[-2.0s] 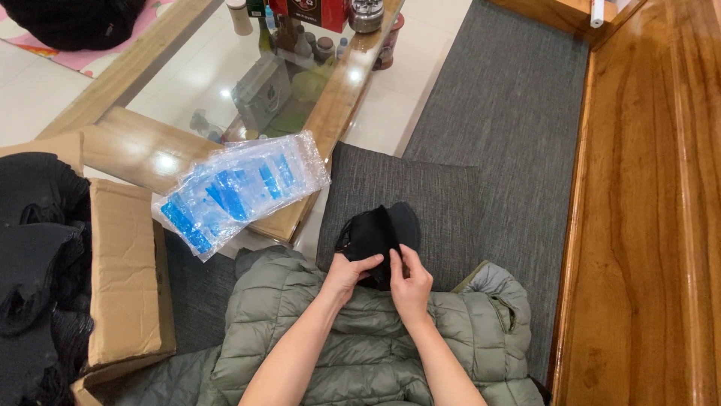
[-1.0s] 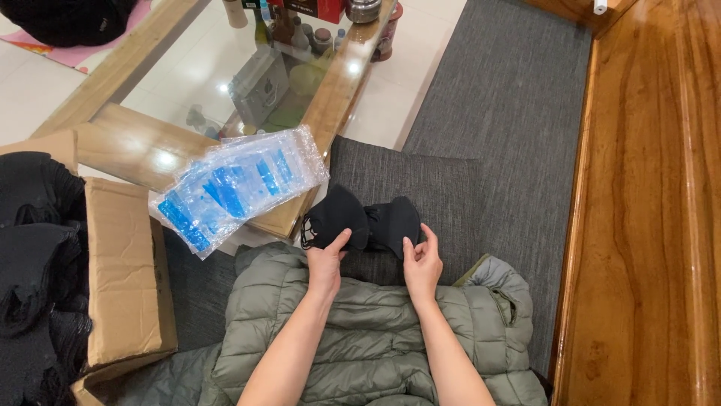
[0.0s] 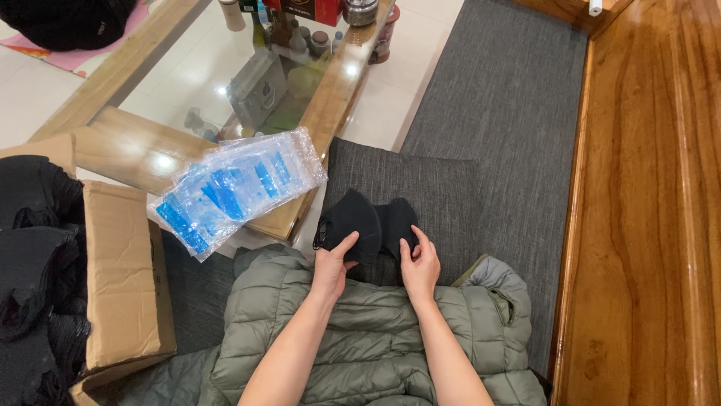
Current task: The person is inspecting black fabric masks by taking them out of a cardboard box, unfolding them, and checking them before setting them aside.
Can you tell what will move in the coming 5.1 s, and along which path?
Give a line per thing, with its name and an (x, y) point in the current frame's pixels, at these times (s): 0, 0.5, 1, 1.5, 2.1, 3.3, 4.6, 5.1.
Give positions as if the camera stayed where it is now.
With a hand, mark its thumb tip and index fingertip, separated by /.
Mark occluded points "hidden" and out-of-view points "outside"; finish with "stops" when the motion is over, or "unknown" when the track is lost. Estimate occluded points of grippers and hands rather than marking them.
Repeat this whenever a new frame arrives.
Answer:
bunch of black fabric masks: (350, 226) (362, 231) (359, 231) (347, 225) (330, 221) (353, 223) (360, 231) (324, 222)
left hand: (363, 232)/(346, 225) (378, 242)/(358, 227) (380, 242)/(363, 231) (368, 235)/(353, 224) (353, 228)/(332, 224) (369, 224)/(343, 228) (374, 244)/(362, 236) (341, 224)/(322, 222)
right hand: (403, 242)/(412, 229) (405, 242)/(403, 231) (384, 251)/(387, 239) (406, 244)/(407, 239) (409, 241)/(417, 234) (403, 241)/(413, 231) (403, 249)/(403, 242) (405, 243)/(408, 238)

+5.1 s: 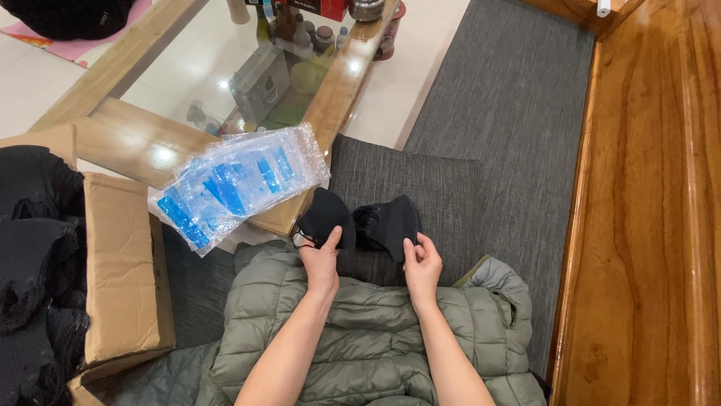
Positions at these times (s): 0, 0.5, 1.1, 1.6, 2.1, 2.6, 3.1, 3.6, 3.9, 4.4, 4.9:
stack of black fabric masks: (391, 223) (392, 223) (394, 224) (397, 223) (397, 222) (392, 222) (387, 223) (395, 225) (395, 231) (394, 242) (393, 244)
bunch of black fabric masks: (327, 220) (335, 223) (341, 223) (349, 223) (363, 229) hidden hidden hidden hidden hidden hidden
left hand: (344, 223)/(325, 220) (353, 226)/(334, 219) (348, 221)/(333, 223) (359, 225)/(347, 220) (372, 236)/(361, 227) (366, 232)/(355, 223) (358, 237)/(346, 221) (384, 236)/(385, 202) (382, 244)/(382, 197) (385, 252)/(397, 227) (381, 252)/(401, 218)
right hand: (408, 243)/(412, 238) (409, 242)/(419, 232) (407, 242)/(411, 230) (406, 242)/(411, 229) (401, 243)/(402, 232) (385, 248)/(385, 243) (405, 239)/(425, 229) (384, 248)/(413, 230) (386, 249)/(414, 225) (390, 253)/(403, 233) (395, 257)/(405, 233)

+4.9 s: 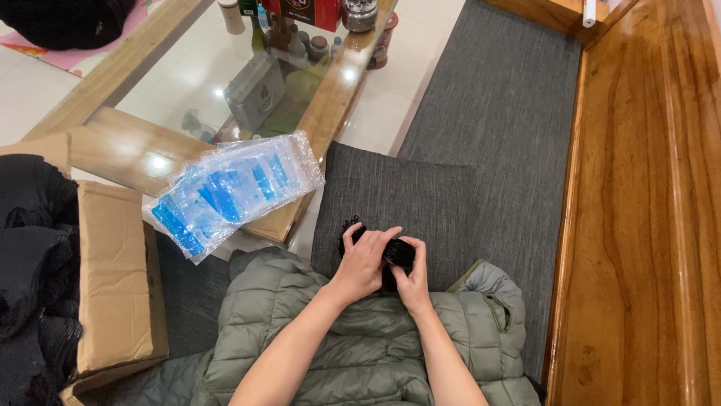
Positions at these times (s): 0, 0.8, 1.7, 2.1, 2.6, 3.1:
stack of black fabric masks: (391, 253) (395, 259) (392, 269) (388, 255) (377, 268) (378, 266)
left hand: (379, 261)/(399, 227) (370, 264)/(405, 230) (372, 269)/(391, 254) (386, 266)/(369, 232) (370, 255)/(367, 229) (368, 252)/(370, 230)
right hand: (394, 265)/(403, 241) (394, 265)/(407, 238) (400, 266)/(405, 252) (397, 262)/(403, 246) (386, 268)/(382, 255) (387, 269)/(382, 248)

